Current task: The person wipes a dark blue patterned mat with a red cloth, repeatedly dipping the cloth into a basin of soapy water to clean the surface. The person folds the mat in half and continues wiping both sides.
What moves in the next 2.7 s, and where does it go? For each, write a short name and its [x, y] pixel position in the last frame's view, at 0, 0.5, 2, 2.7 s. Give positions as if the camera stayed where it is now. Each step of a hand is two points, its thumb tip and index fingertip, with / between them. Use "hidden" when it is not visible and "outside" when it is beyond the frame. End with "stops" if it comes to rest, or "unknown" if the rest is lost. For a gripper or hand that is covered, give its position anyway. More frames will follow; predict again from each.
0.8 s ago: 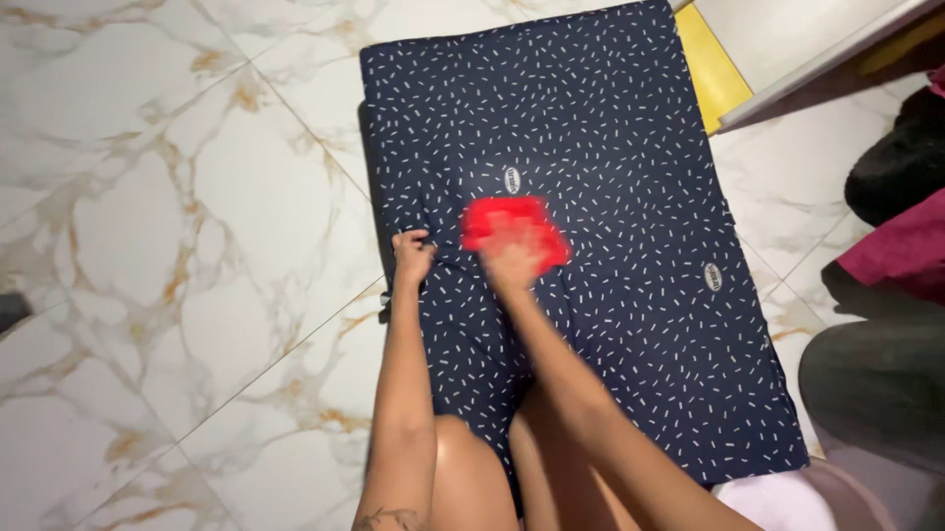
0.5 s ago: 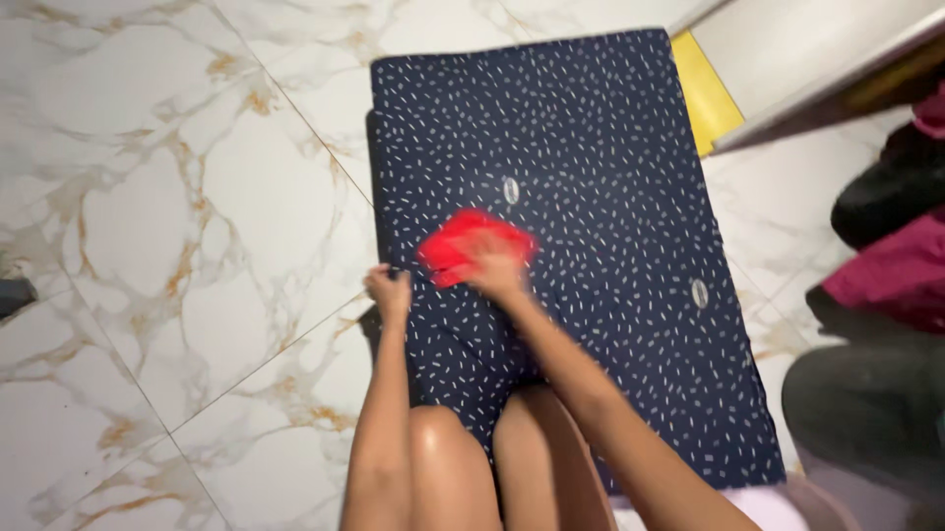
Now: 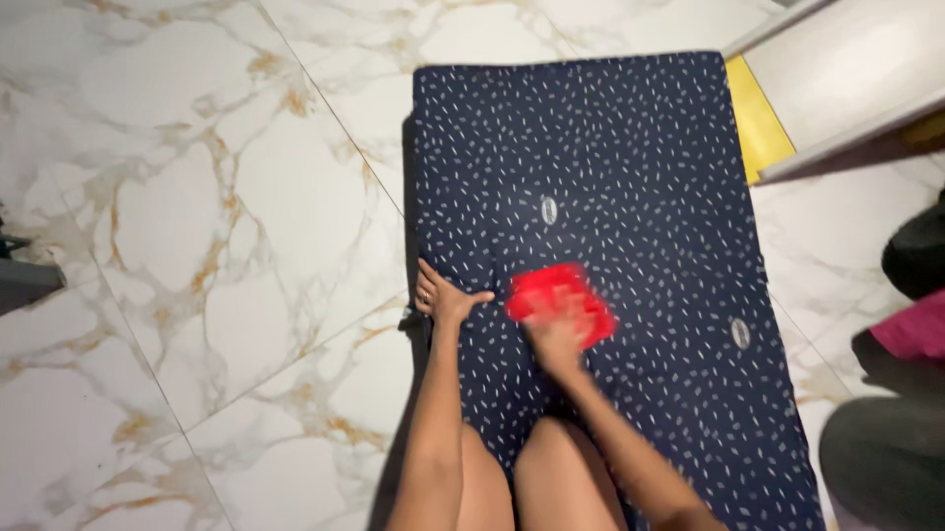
red cloth: [560, 304] [455, 151] [653, 81] [692, 71]
left hand: [488, 292]/[414, 262] [490, 285]/[416, 250] [468, 242]/[425, 215] [462, 245]/[418, 220]
right hand: [535, 309]/[543, 286] [435, 179]/[430, 156] [611, 73]/[634, 50] [659, 75]/[675, 55]

